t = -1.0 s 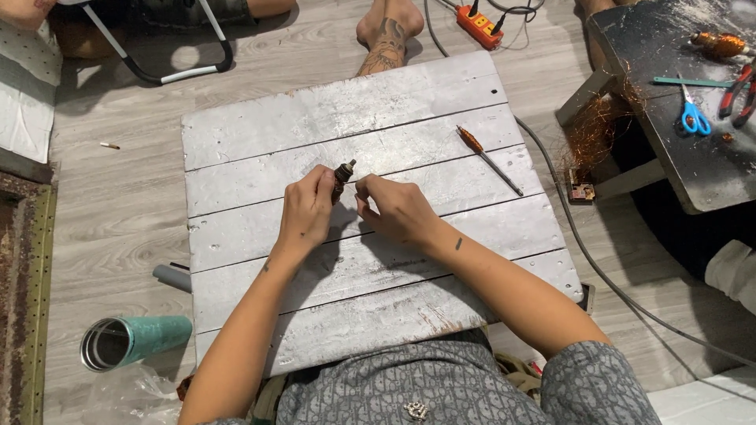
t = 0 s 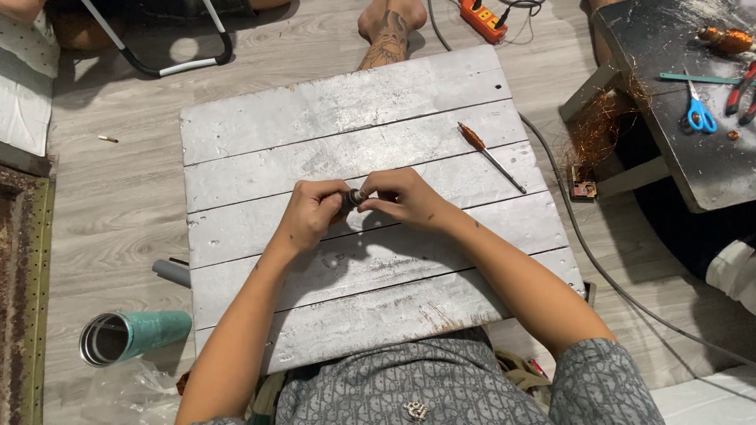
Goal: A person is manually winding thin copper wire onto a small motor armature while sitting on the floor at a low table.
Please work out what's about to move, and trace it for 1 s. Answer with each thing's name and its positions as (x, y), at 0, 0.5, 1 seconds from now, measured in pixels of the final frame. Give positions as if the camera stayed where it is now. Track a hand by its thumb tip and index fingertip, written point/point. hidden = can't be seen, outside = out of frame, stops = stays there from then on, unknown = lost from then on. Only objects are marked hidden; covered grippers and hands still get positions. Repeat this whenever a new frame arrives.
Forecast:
left hand: (344, 199)/(352, 214) (335, 185)/(353, 201) (343, 188)/(355, 202)

